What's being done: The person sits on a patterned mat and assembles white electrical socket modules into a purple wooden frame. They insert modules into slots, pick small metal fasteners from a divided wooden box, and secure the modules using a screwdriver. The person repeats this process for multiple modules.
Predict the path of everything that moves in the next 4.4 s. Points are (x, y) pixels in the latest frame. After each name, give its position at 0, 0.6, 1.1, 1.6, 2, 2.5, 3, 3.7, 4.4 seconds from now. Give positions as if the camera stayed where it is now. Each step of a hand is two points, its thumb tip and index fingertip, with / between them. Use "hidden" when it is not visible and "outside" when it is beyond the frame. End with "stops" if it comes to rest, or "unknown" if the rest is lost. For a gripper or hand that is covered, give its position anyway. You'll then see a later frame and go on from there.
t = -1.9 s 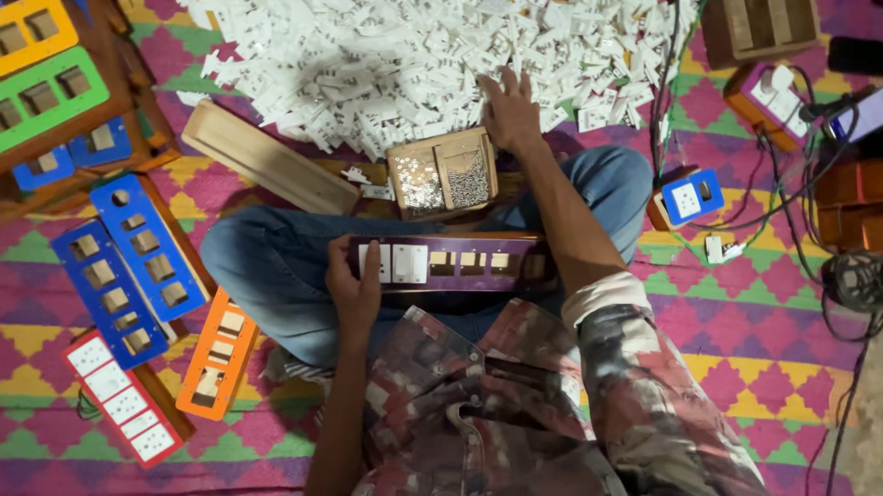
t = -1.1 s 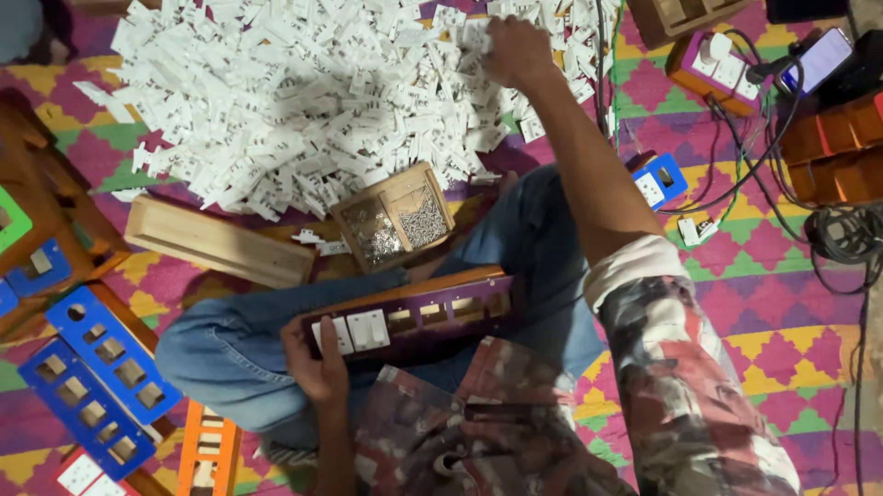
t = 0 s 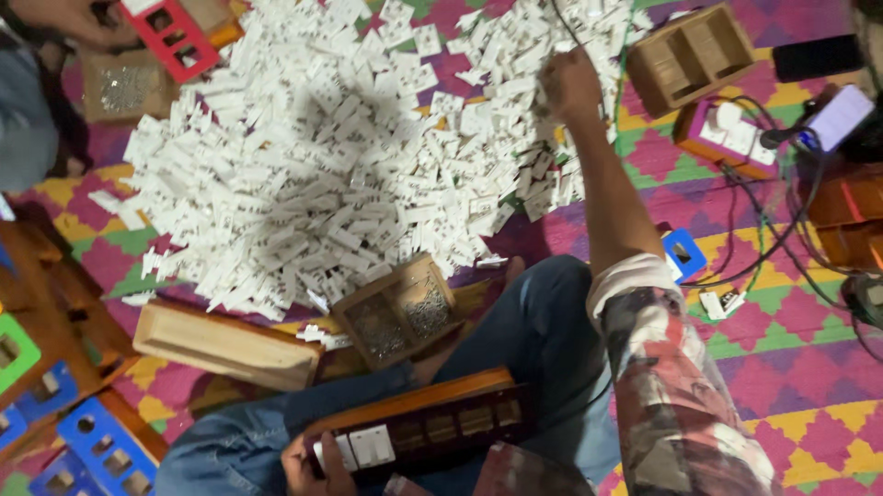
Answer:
purple switchboard faceplate: (418, 428) (421, 413) (446, 410) (411, 380) stops
white socket module: hidden hidden (696, 266) (560, 381) (544, 384) stops
wooden switchboard base box: (410, 402) (411, 381) (436, 370) (413, 377) stops
left hand: (327, 436)/(316, 432) (357, 422)/(328, 413) (393, 428)/(357, 409) (346, 413)/(319, 407) stops
right hand: (545, 92)/(551, 77) (575, 108)/(594, 99) (690, 288)/(696, 256) (555, 390)/(561, 367) (538, 391)/(542, 370) stops

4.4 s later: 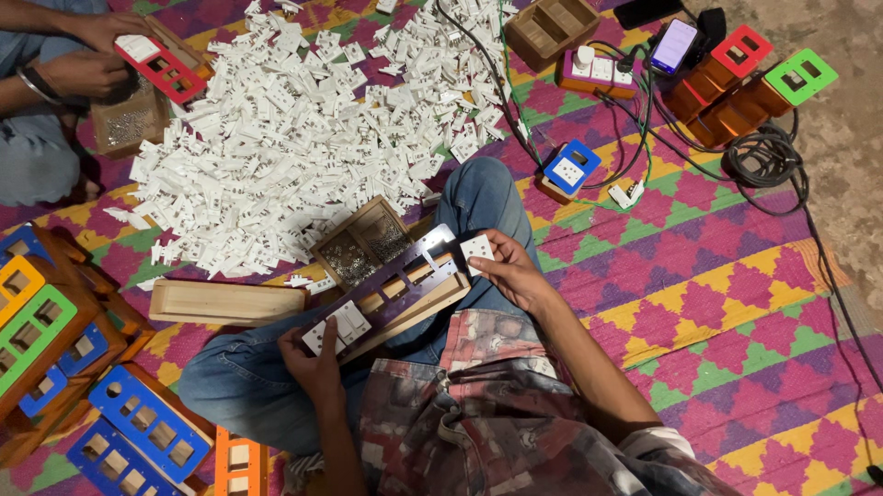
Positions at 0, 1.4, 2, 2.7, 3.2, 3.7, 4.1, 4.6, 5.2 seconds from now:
purple switchboard faceplate: (384, 293) (382, 294) (395, 276) (415, 264) (414, 265) (411, 266) (409, 265) (413, 271) (417, 289)
white socket module: (477, 252) (477, 253) (455, 259) (411, 275) (422, 280) (401, 280) (399, 275) (408, 281) (404, 303)
left hand: (331, 323)/(306, 326) (331, 323)/(304, 328) (339, 311)/(322, 319) (365, 299)/(349, 304) (365, 301)/(347, 307) (366, 302)/(349, 306) (362, 299)/(343, 302) (379, 305)/(345, 305) (414, 316)/(381, 303)
right hand: (473, 259)/(473, 242) (473, 259)/(474, 242) (461, 264)/(459, 242) (427, 277)/(428, 264) (432, 270)/(432, 253) (396, 276)/(386, 258) (423, 303)/(394, 250) (432, 287)/(394, 256) (426, 332)/(394, 277)

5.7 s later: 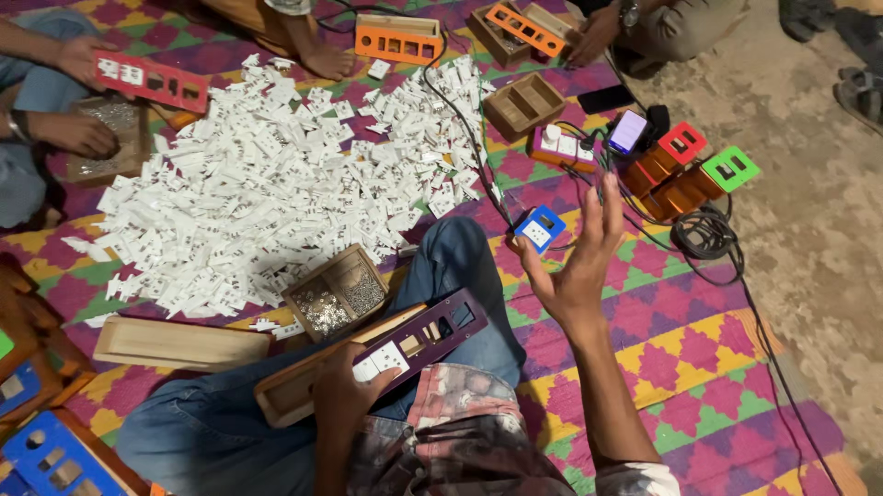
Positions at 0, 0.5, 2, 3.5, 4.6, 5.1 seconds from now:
purple switchboard faceplate: (407, 347) (406, 342) (409, 358) (401, 363) (420, 346) (432, 344)
white socket module: (389, 360) (391, 355) (393, 374) (385, 377) (405, 360) (418, 353)
left hand: (397, 373)/(365, 357) (395, 370)/(366, 350) (401, 385)/(362, 362) (388, 390)/(351, 371) (410, 376)/(368, 360) (423, 370)/(384, 347)
right hand: (516, 237)/(589, 189) (507, 246)/(540, 198) (408, 403)/(373, 350) (407, 402)/(364, 354) (427, 390)/(394, 339) (426, 369)/(411, 323)

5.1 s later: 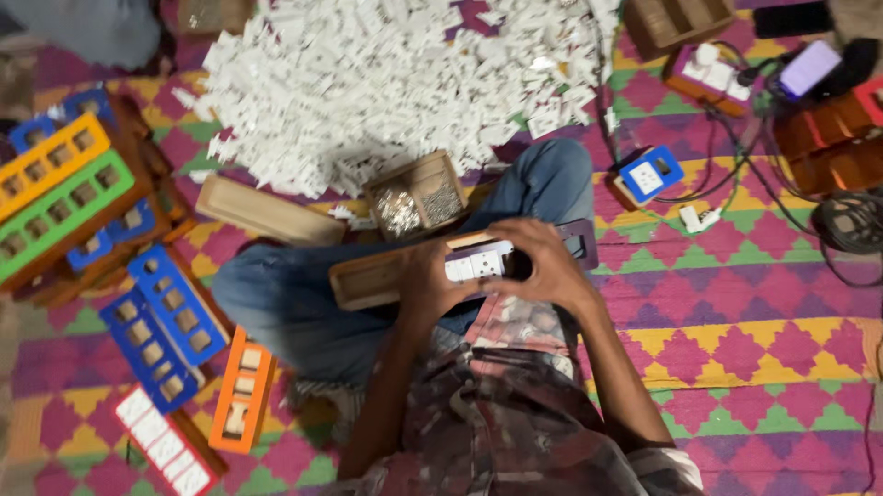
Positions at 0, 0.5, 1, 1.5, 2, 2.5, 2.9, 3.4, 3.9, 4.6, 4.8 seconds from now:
purple switchboard faceplate: (504, 259) (464, 270) (453, 271) (457, 269) (459, 271) (461, 272) (459, 274) (455, 286) stops
white socket module: (487, 263) (452, 275) (442, 278) (445, 275) (448, 277) (448, 277) (446, 280) (441, 292) stops
left hand: (486, 281)/(453, 248) (453, 289)/(414, 268) (443, 292)/(403, 270) (446, 292)/(405, 272) (447, 295)/(409, 272) (447, 294)/(411, 273) (447, 299)/(410, 279) (436, 308)/(401, 284) (443, 308)/(404, 285) stops
right hand: (493, 282)/(490, 232) (428, 191)/(423, 180) (415, 189)/(409, 184) (444, 196)/(440, 187) (447, 191)/(441, 187) (444, 194)/(440, 189) (433, 197)/(432, 185) (475, 247)/(469, 238) (449, 288)/(446, 282) stops

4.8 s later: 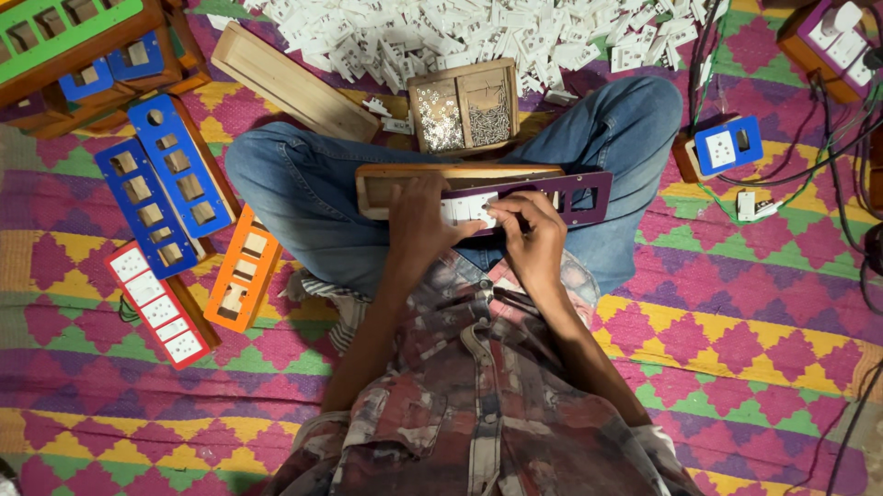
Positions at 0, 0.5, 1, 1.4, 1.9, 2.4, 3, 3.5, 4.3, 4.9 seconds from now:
right hand: (497, 210)/(497, 202) (495, 209)/(496, 201) (496, 210)/(502, 204) (496, 201)/(525, 191) (494, 207)/(515, 186) (492, 205)/(505, 188) (491, 207)/(505, 187) (491, 206)/(505, 188) (490, 207)/(504, 189) (497, 183)/(503, 175)

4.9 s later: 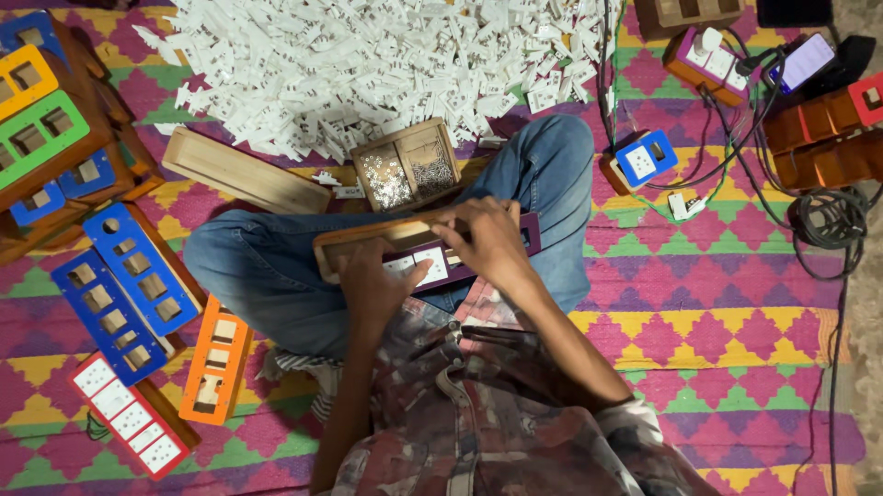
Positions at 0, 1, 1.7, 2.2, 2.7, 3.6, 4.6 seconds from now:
purple switchboard faceplate: (446, 258) (443, 247) (459, 247) (253, 202) (270, 206) (284, 202) (389, 169)
white socket module: (430, 266) (422, 254) (433, 260) (288, 232) (295, 234) (308, 231) (402, 237)
left hand: (428, 265)/(392, 256) (404, 247)/(379, 237) (431, 299)/(420, 248) (268, 267)/(309, 229) (271, 264)/(318, 227) (284, 259)/(324, 223) (391, 289)/(387, 228)
right hand: (436, 232)/(442, 224) (492, 221)/(520, 180) (516, 202)/(532, 169) (420, 170)/(419, 164) (383, 174)/(375, 172) (382, 177)/(380, 174) (425, 225)/(426, 222)

